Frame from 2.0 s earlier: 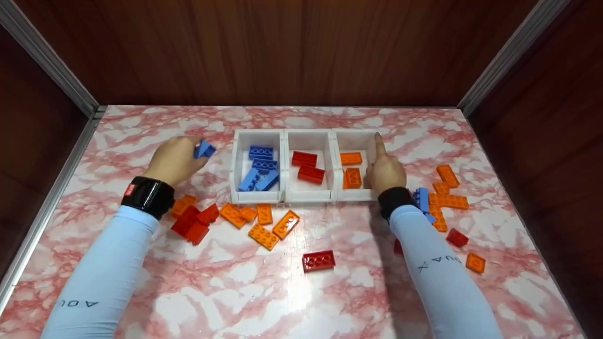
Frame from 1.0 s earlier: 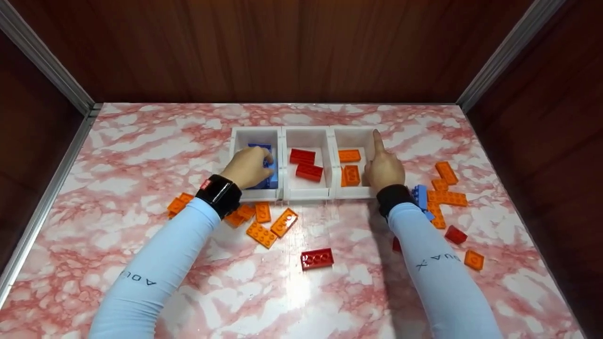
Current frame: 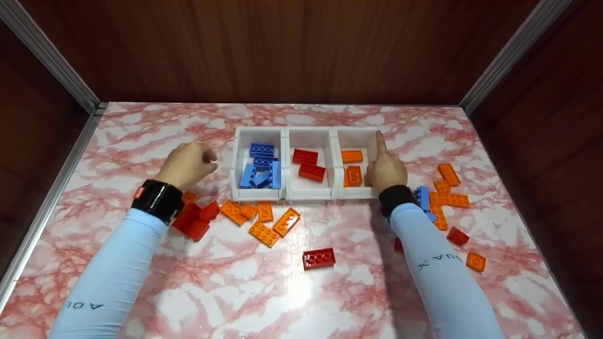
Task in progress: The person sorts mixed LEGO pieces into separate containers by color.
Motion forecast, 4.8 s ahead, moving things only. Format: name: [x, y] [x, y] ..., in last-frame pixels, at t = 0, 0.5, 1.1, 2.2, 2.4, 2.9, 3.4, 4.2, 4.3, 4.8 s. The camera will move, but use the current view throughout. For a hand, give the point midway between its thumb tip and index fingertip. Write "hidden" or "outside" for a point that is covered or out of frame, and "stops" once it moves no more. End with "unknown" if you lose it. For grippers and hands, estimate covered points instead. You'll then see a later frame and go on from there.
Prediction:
small orange LEGO brick: hidden [169, 215] [168, 216] [345, 160] [358, 164] [353, 175] stops
long orange LEGO brick: [187, 199] [187, 199] [187, 199] [187, 199] [187, 199] [187, 199] [183, 200] [177, 202] [177, 201] [230, 158]
left hand: [222, 162] [193, 194] [181, 203] [351, 159] [363, 164] [349, 162] [237, 166] [182, 202] [182, 200] [236, 159]

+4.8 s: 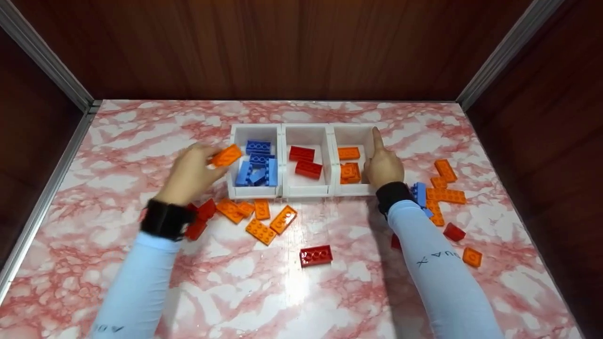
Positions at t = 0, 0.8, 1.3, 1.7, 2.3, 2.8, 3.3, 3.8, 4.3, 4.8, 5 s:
long orange LEGO brick: [225, 156] [358, 158] [351, 163] stops
long red LEGO brick: [182, 216] [182, 216] [182, 216] [182, 216] [182, 216] [182, 216] [181, 212] [265, 152] [310, 177] stops
left hand: [231, 157] [354, 161] [330, 149] [252, 133] [241, 149] [212, 181] [191, 204] [273, 151] [314, 162] [308, 208] [320, 241]

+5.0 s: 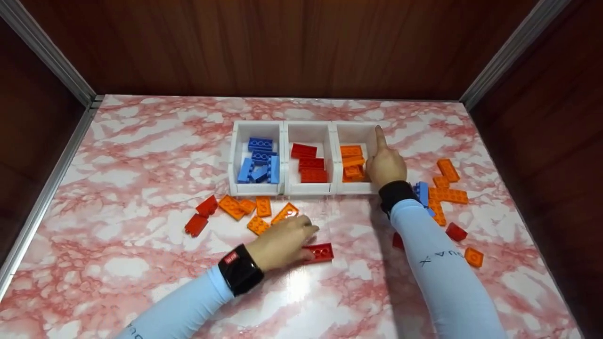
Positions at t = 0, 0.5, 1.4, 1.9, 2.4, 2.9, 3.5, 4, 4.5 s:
long red LEGO brick: [318, 252] [322, 253] [319, 152] stops
small red LEGO brick: [206, 205] [206, 205] [206, 205] [206, 205] [206, 205] [206, 205] [206, 205] [205, 204] [300, 163]
left hand: [321, 239] [325, 248] [321, 142] [253, 122] [240, 139] [238, 139] [243, 152] [212, 200] [302, 163]

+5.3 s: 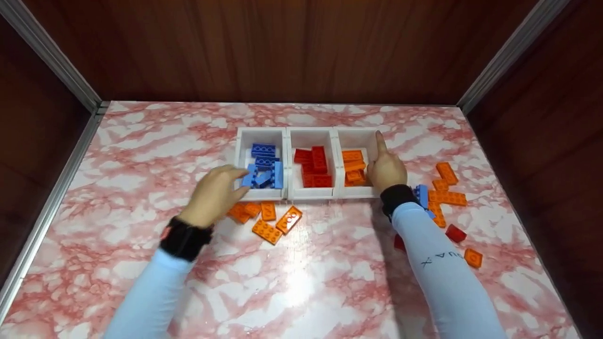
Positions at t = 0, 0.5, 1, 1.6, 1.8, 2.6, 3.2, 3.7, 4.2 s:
small red LEGO brick: [206, 227] [206, 226] [233, 197] [303, 169] [298, 174] stops
left hand: [256, 178] [215, 220] [246, 190] [311, 170] [307, 172] [239, 153] [246, 161] stops
right hand: [379, 144] [379, 144] [379, 144] [380, 144] [380, 144] [379, 145] [379, 144] [379, 144] [365, 157]

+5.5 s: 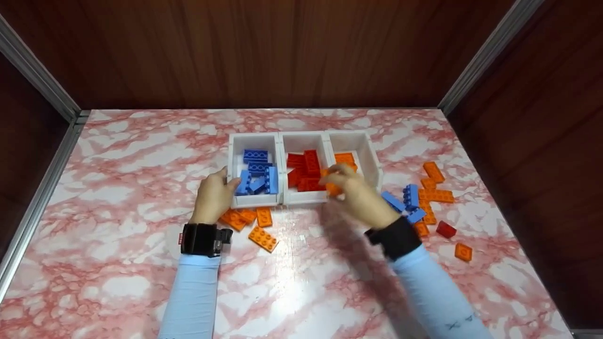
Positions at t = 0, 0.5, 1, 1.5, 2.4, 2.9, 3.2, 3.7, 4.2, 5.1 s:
long orange LEGO brick: [333, 184] [353, 171] [357, 175] stops
long orange LEGO brick: [440, 196] [440, 196] [440, 196] [441, 193] [416, 166] [368, 152] [348, 148] [347, 169] stops
right hand: [327, 189] [363, 162] [425, 162] [435, 192] [417, 163] [371, 150] [351, 147] [386, 132] [433, 157] [431, 164]

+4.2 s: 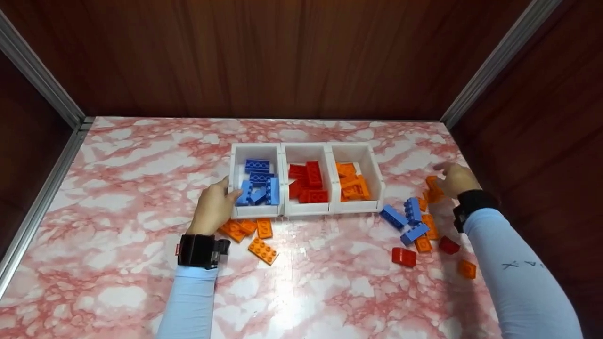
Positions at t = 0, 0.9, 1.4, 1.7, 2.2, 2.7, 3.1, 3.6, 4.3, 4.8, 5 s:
long orange LEGO brick: [434, 186] [435, 178] [377, 165] [352, 192] [356, 195] stops
blue LEGO brick: [394, 218] [394, 218] [394, 218] [394, 218] [394, 218] [394, 218] [392, 215] [405, 177] [258, 163] [260, 169] [260, 169]
right hand: [436, 171] [434, 178] [380, 166] [360, 187] [393, 171] [403, 209] [402, 214] [409, 173] [265, 159] [311, 155] [362, 151]

